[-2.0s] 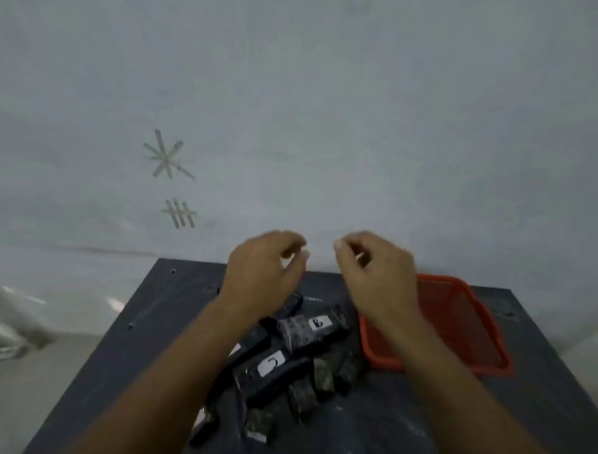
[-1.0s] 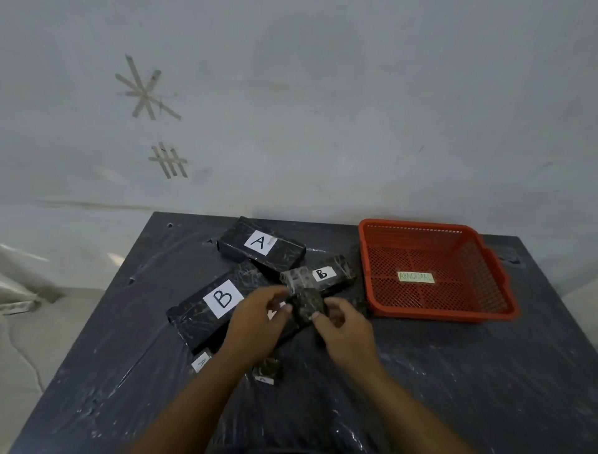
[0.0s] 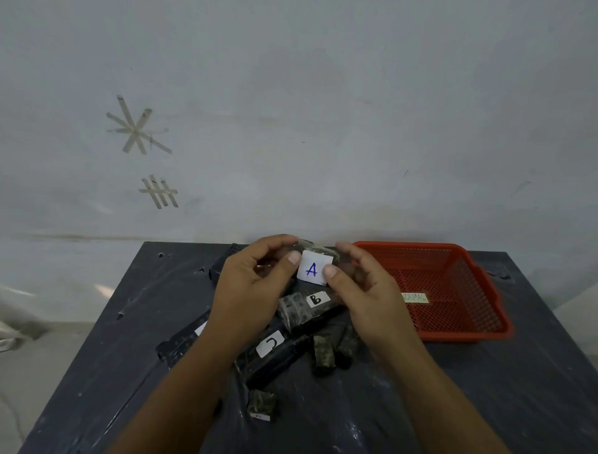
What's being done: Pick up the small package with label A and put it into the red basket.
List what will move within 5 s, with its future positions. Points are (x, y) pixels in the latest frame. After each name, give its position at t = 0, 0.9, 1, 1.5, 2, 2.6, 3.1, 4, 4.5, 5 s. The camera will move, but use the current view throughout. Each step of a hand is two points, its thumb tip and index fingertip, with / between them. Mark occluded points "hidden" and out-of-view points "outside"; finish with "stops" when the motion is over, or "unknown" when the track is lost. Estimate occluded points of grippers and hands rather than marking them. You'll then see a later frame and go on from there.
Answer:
small dark wrapped package with label A: (315, 263) (320, 260) (321, 260) (318, 258) (315, 248) (322, 259) (318, 259) (324, 261) (321, 264) (316, 255)
left hand: (292, 256)/(298, 240) (310, 262)/(309, 241) (308, 264)/(310, 241) (298, 264)/(301, 238) (297, 261)/(297, 232) (309, 266)/(310, 242) (303, 269)/(306, 250) (309, 263)/(308, 248) (305, 268)/(303, 251) (301, 255)/(309, 246)
right hand: (327, 269)/(332, 244) (330, 264)/(324, 252) (331, 264)/(324, 253) (326, 266)/(324, 249) (333, 258)/(337, 230) (330, 261)/(331, 245) (323, 267)/(328, 247) (333, 261)/(328, 254) (328, 270)/(330, 252) (318, 283)/(330, 238)

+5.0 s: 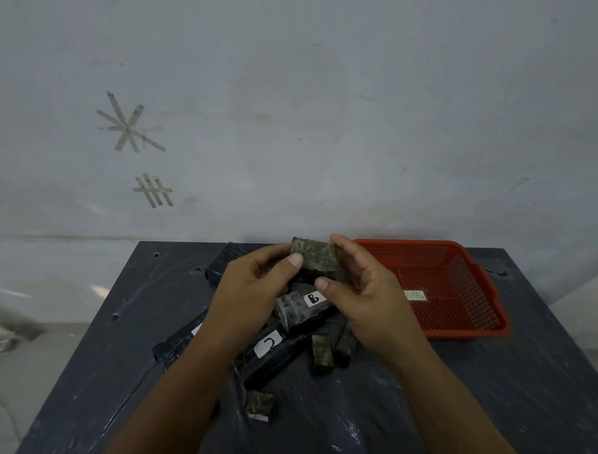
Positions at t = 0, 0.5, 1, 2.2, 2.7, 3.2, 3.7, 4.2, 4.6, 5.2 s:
small dark wrapped package with label A: (313, 257) (323, 267) (320, 272) (315, 265) (324, 271) (316, 263) (323, 274) (319, 279) (312, 272) (323, 275)
left hand: (298, 256)/(306, 247) (304, 272)/(303, 242) (301, 280)/(301, 248) (302, 268)/(300, 256) (311, 278)/(306, 261) (296, 254)/(312, 260) (306, 286)/(303, 261) (299, 257)/(312, 273) (300, 267)/(305, 264) (313, 292)/(304, 259)
right hand: (316, 285)/(327, 238) (327, 270)/(331, 246) (323, 276)/(329, 246) (318, 272)/(320, 251) (326, 275)/(334, 246) (317, 290)/(336, 233) (321, 277)/(340, 240) (317, 294)/(335, 241) (313, 281)/(323, 249) (331, 283)/(321, 261)

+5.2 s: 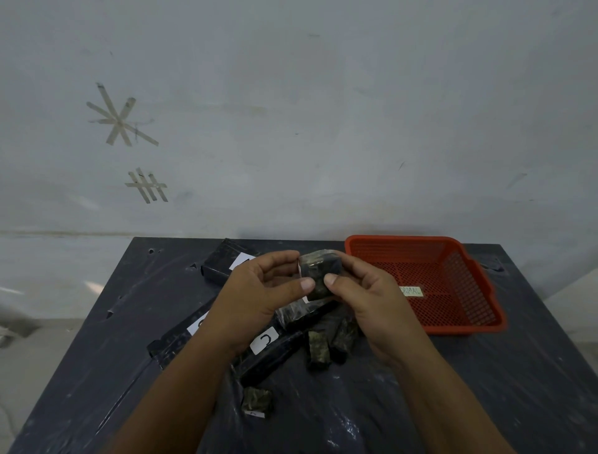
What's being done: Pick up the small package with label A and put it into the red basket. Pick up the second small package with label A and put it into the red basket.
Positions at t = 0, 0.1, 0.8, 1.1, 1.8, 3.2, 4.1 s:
small dark wrapped package with label A: (320, 272) (319, 272) (337, 271) (337, 276) (344, 281) (364, 256) (361, 263)
left hand: (309, 290)/(300, 256) (311, 293)/(300, 254) (297, 280)/(311, 267) (308, 271)/(312, 277) (319, 263)/(333, 276) (304, 327)/(307, 307) (253, 431)/(255, 388)
right hand: (327, 281)/(318, 259) (327, 283)/(319, 256) (318, 290)/(325, 266) (330, 303)/(344, 263) (342, 299)/(348, 265) (368, 269)/(367, 255) (302, 353)/(300, 346)

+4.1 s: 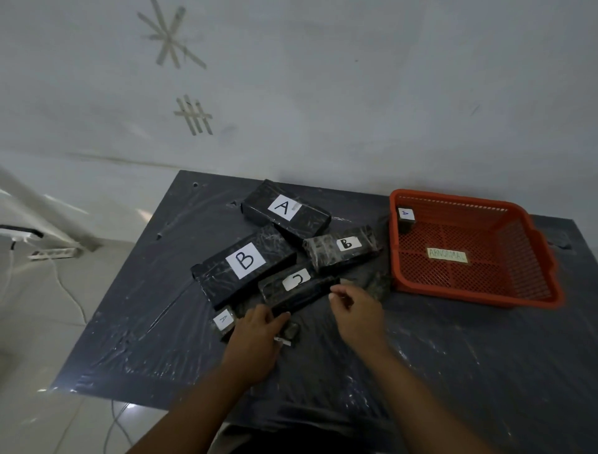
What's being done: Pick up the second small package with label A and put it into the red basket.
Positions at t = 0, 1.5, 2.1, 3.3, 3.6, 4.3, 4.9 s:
small dark wrapped package with label A: (287, 333) (356, 225) (353, 217) (357, 219) (351, 217) (358, 228) (353, 217)
left hand: (279, 354)/(284, 319) (339, 217)/(344, 203) (337, 218)/(341, 191) (344, 215)/(349, 203) (339, 212)/(343, 198) (342, 219)/(344, 204) (337, 212)/(342, 197)
right hand: (333, 295)/(332, 289) (361, 226)/(362, 199) (374, 208)/(361, 206) (364, 228)/(375, 198) (358, 237)/(365, 197) (367, 229)/(364, 214) (362, 226)/(368, 202)

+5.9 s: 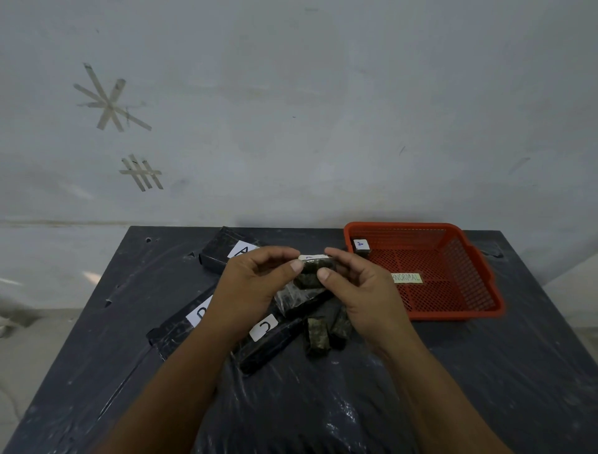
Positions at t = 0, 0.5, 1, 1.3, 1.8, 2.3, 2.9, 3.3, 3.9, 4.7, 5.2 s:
small dark wrapped package with label A: (314, 270) (316, 265) (312, 268) (314, 268) (319, 273) (308, 271) (316, 276) (313, 269) (317, 274) (308, 277) (303, 277)
left hand: (297, 264)/(298, 254) (295, 268)/(297, 257) (300, 268)/(298, 263) (301, 273)/(300, 262) (308, 281)/(305, 265) (298, 264)/(300, 255) (305, 275)/(304, 257) (298, 266)/(304, 260) (306, 283)/(307, 262) (301, 278)/(307, 263) (296, 275)/(286, 272)
right hand: (321, 275)/(324, 251) (321, 273)/(325, 250) (320, 271)/(318, 248) (320, 272)/(323, 250) (324, 276)/(324, 255) (313, 291)/(325, 244) (322, 279)/(330, 247) (320, 289)/(321, 253) (324, 275)/(319, 266) (312, 299)/(311, 253) (315, 295)/(313, 267)

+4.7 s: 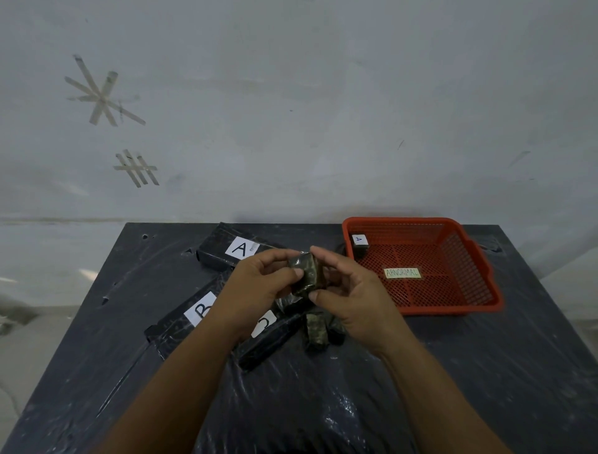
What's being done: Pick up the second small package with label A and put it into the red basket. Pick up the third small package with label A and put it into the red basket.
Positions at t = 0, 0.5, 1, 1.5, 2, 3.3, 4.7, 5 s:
small dark wrapped package with label A: (306, 273) (301, 273) (309, 271) (306, 274) (312, 282) (385, 260) (359, 265) (359, 265)
left hand: (299, 274)/(304, 259) (293, 272)/(284, 269) (296, 252)/(310, 268) (293, 271)/(300, 261) (303, 264)/(293, 240) (324, 271)/(319, 267) (246, 337)/(248, 326) (199, 395)/(174, 383)
right hand: (310, 295)/(309, 248) (313, 291)/(311, 263) (327, 266)/(326, 247) (323, 286)/(319, 266) (321, 276)/(319, 266) (382, 261)/(390, 258) (289, 303)/(289, 301) (264, 325)/(262, 323)

